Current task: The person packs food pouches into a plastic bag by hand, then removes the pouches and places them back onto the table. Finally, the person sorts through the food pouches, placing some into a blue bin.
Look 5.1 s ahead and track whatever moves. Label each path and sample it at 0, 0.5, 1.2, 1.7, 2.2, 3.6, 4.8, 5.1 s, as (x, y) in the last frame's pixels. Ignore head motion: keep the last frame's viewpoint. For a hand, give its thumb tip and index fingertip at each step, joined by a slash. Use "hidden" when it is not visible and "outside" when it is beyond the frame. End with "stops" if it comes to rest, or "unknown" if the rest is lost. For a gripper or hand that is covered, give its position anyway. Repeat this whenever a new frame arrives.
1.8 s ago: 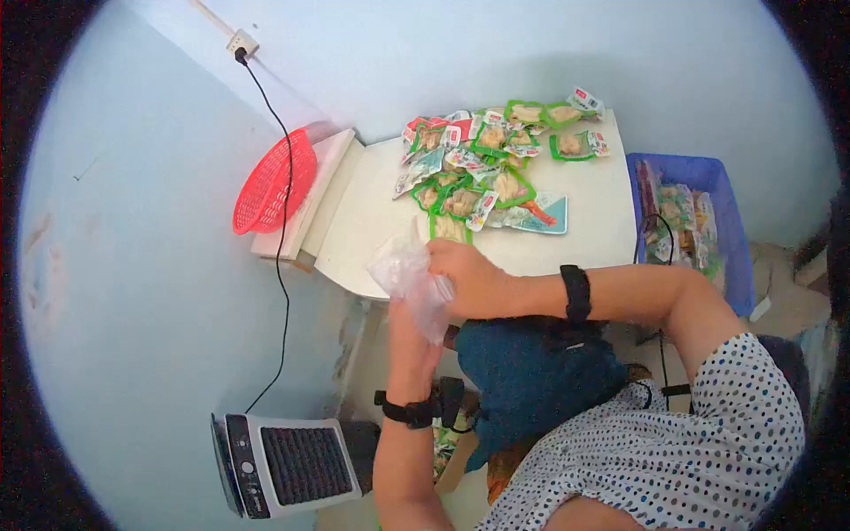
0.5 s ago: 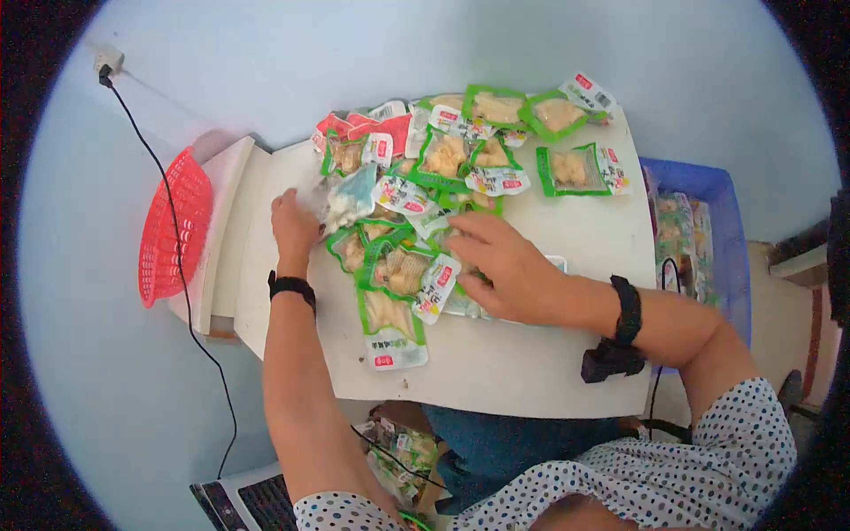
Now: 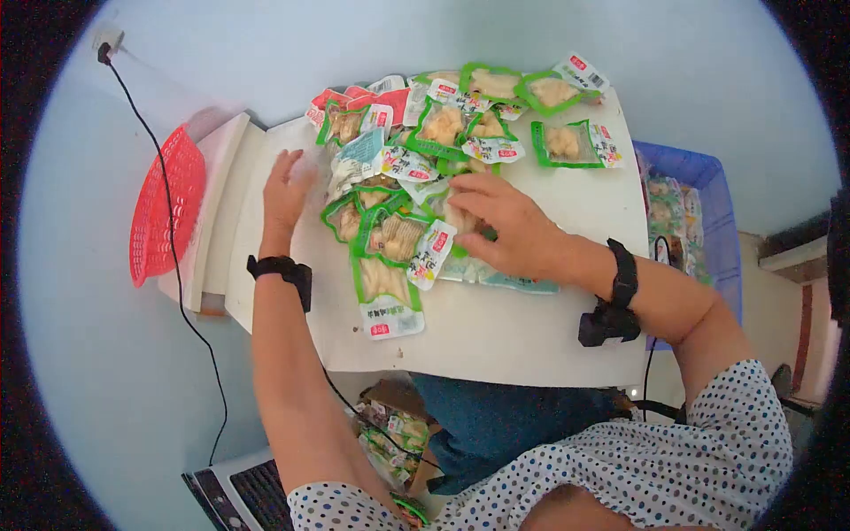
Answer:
clear zip bag: (308, 179) (283, 178) (286, 169) (273, 168) (333, 175) (336, 344) (333, 306) (343, 306)
clear zip bag: (308, 173) (278, 184) stops
left hand: (312, 170)/(296, 147) (286, 232)/(274, 219) (308, 185)/(278, 183) (235, 181)/(238, 180) (256, 225)/(270, 205) (238, 363)/(246, 359) (229, 291)/(250, 301) (305, 321)/(289, 319)
right hand: (468, 241)/(460, 204) (479, 204)/(474, 192) (487, 189)/(484, 183) (486, 187)/(484, 182) (496, 179)/(483, 159) (419, 303)/(426, 309) (398, 304)/(400, 321) (402, 314)/(399, 317)

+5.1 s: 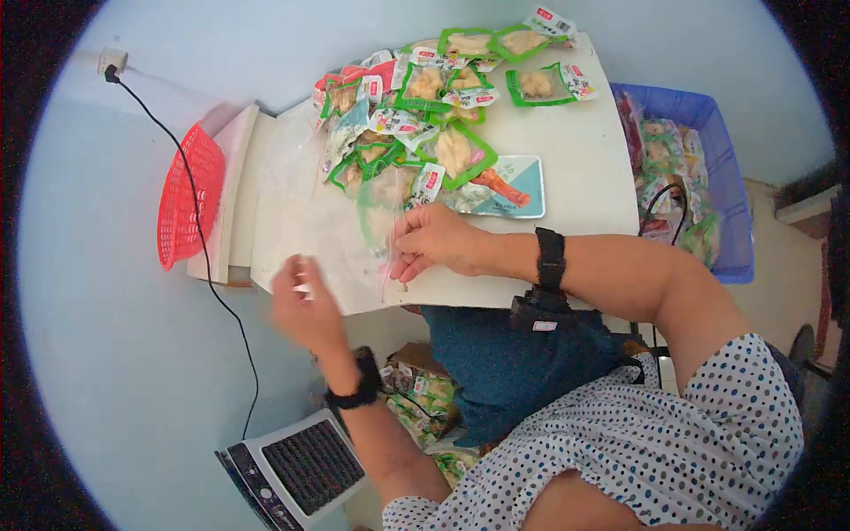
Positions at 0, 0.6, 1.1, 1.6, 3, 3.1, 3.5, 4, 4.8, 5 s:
clear zip bag: (339, 239) (341, 238) (342, 239) (320, 255) (289, 246) (286, 249) (292, 240) (297, 236) (323, 240) (326, 232)
green pouch of round pieces: (396, 183) (396, 183) (396, 183) (396, 183) (391, 191) (391, 189) (392, 188) (383, 185) (350, 239) (353, 240)
left hand: (311, 260)/(298, 261) (393, 266)/(377, 257) (385, 267)/(379, 263) (285, 277)/(276, 277) (334, 252)/(330, 250) (333, 253)/(329, 250) (340, 238)/(334, 234) (341, 239)/(337, 234) (356, 244)/(350, 235) (364, 238)/(358, 230)
right hand: (395, 248)/(393, 251) (391, 246)/(391, 254) (386, 242)/(395, 259) (386, 280)/(407, 273) (424, 225)/(398, 199) (426, 221)/(401, 197) (424, 210)/(406, 194) (402, 173)/(399, 183) (373, 257)/(355, 238) (381, 247)/(369, 216)

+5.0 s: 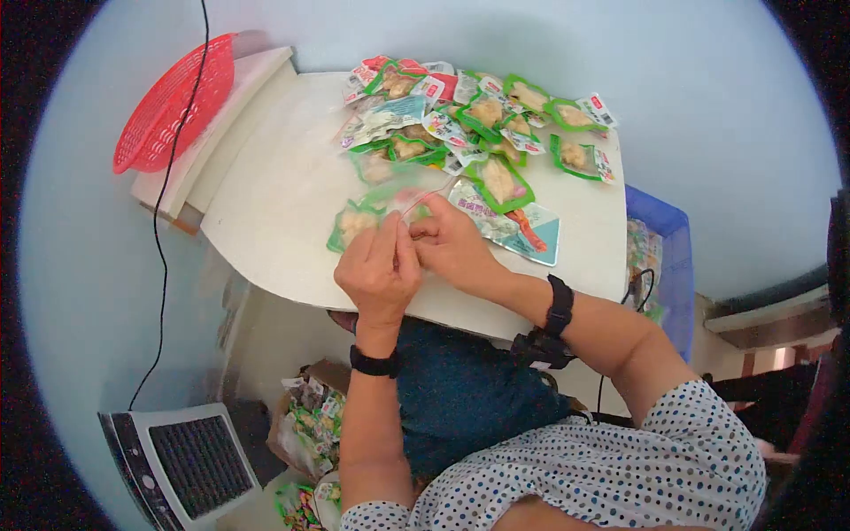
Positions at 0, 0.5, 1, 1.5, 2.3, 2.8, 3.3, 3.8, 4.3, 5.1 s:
clear zip bag: (359, 202) (369, 202) (373, 199) (376, 193) (377, 195) (366, 202) (366, 205) (364, 202) (359, 206) (341, 211)
green pouch of round pieces: (356, 226) (342, 229) (332, 232) stops
green pouch of round pieces: (518, 126) (518, 126) (514, 127) (514, 129) (512, 144) (472, 171) (469, 214) (450, 212) (390, 207) (346, 191)
right hand: (408, 240)/(403, 205) (407, 253)/(393, 223) (513, 152)/(516, 131) (514, 162)/(514, 143) (534, 150)/(533, 146) (513, 161)/(519, 155) (503, 191)/(508, 154) (480, 193)/(476, 192) (433, 222)/(411, 197) (386, 198)/(373, 192)

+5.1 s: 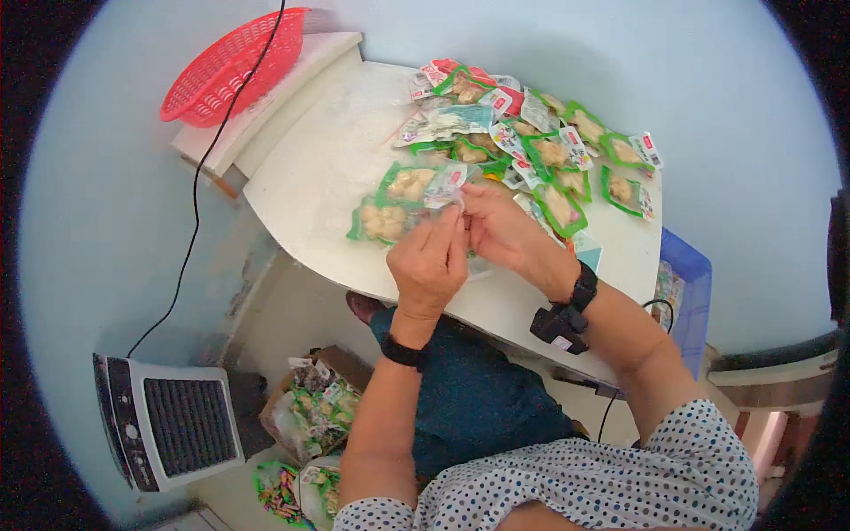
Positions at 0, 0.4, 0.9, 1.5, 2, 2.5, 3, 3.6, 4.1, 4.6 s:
green pouch of round pieces: (381, 222) (381, 222) (381, 222) (381, 222) (372, 220) (361, 212) stops
green pouch of round pieces: (412, 183) (402, 183) (403, 190) (403, 190) (403, 190) (403, 190) (403, 190) (389, 174) stops
left hand: (454, 222)/(454, 208) (454, 223)/(455, 207) (449, 227)/(454, 210) (410, 263)/(406, 233) (415, 253)/(402, 222) (418, 253)/(405, 226) (423, 236)/(423, 219) (408, 222)/(408, 205) (385, 241)/(384, 224) (413, 239)/(410, 221)
right hand: (454, 197)/(442, 190) (436, 198)/(427, 193) (464, 209)/(464, 209) (457, 213)/(456, 183) (462, 213)/(460, 211) (461, 209)/(459, 194) (463, 209)/(460, 195) (462, 209)/(457, 198) (462, 210)/(456, 200) (466, 204)/(462, 195)

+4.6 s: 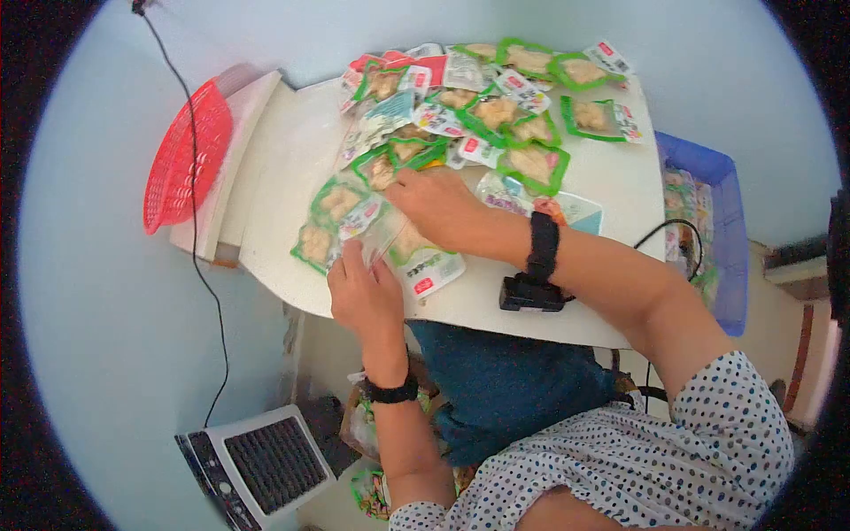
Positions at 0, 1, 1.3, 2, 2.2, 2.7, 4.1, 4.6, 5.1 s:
clear zip bag: (348, 226) (356, 227) (356, 227) (346, 235) (339, 240) (341, 248) (345, 239) (367, 236) (359, 245)
green pouch of round pieces: (495, 113) (495, 111) (493, 114) (498, 160) (474, 216) (388, 236) (334, 244) stops
left hand: (371, 262)/(361, 248) (410, 245)/(406, 245) (411, 247)/(403, 242) (402, 241)/(395, 238) (396, 239)/(392, 238) (403, 244)/(395, 235) (382, 255)/(377, 244) (408, 258)/(401, 253) (412, 260)/(406, 253)
right hand: (410, 207)/(403, 200) (497, 77)/(507, 63) (507, 96)/(526, 78) (520, 112)/(523, 131) (500, 186)/(490, 184) (422, 248)/(401, 234) (372, 270)/(368, 270) (611, 110)/(623, 94) (603, 143)/(617, 112)

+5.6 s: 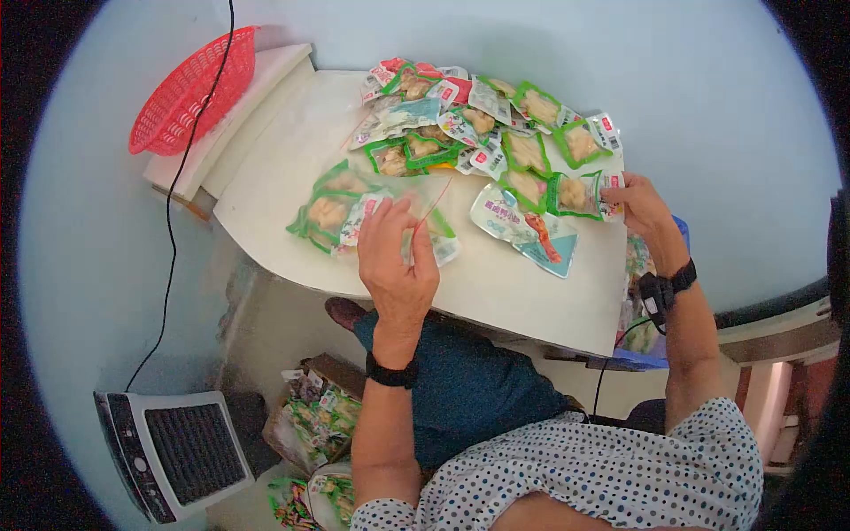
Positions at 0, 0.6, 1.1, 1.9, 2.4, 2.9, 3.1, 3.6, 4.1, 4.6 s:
clear zip bag: (361, 212) (355, 207) (353, 195) (359, 199) (363, 213) (365, 212) (350, 207) (408, 401) (487, 398) (484, 430)
green pouch of round pieces: (576, 195) (449, 237) (362, 185) (348, 179) (355, 180) (355, 180) hidden hidden hidden hidden
left hand: (418, 226)/(414, 214) (414, 217)/(407, 208) (419, 211)/(412, 204) (423, 221)/(420, 211) (429, 288)/(427, 260) (402, 282)/(398, 263) (347, 280)/(348, 269) (304, 452)/(294, 453) (418, 439)/(419, 439) (409, 469)/(407, 466)
right hand: (603, 188)/(597, 181) (491, 226)/(471, 218) (406, 198)/(392, 191) (398, 176)/(379, 187) (427, 211)/(420, 199) (440, 178)/(435, 165) (416, 153)/(418, 152) (454, 266)/(442, 258) (537, 327)/(533, 324) (542, 382)/(539, 376)

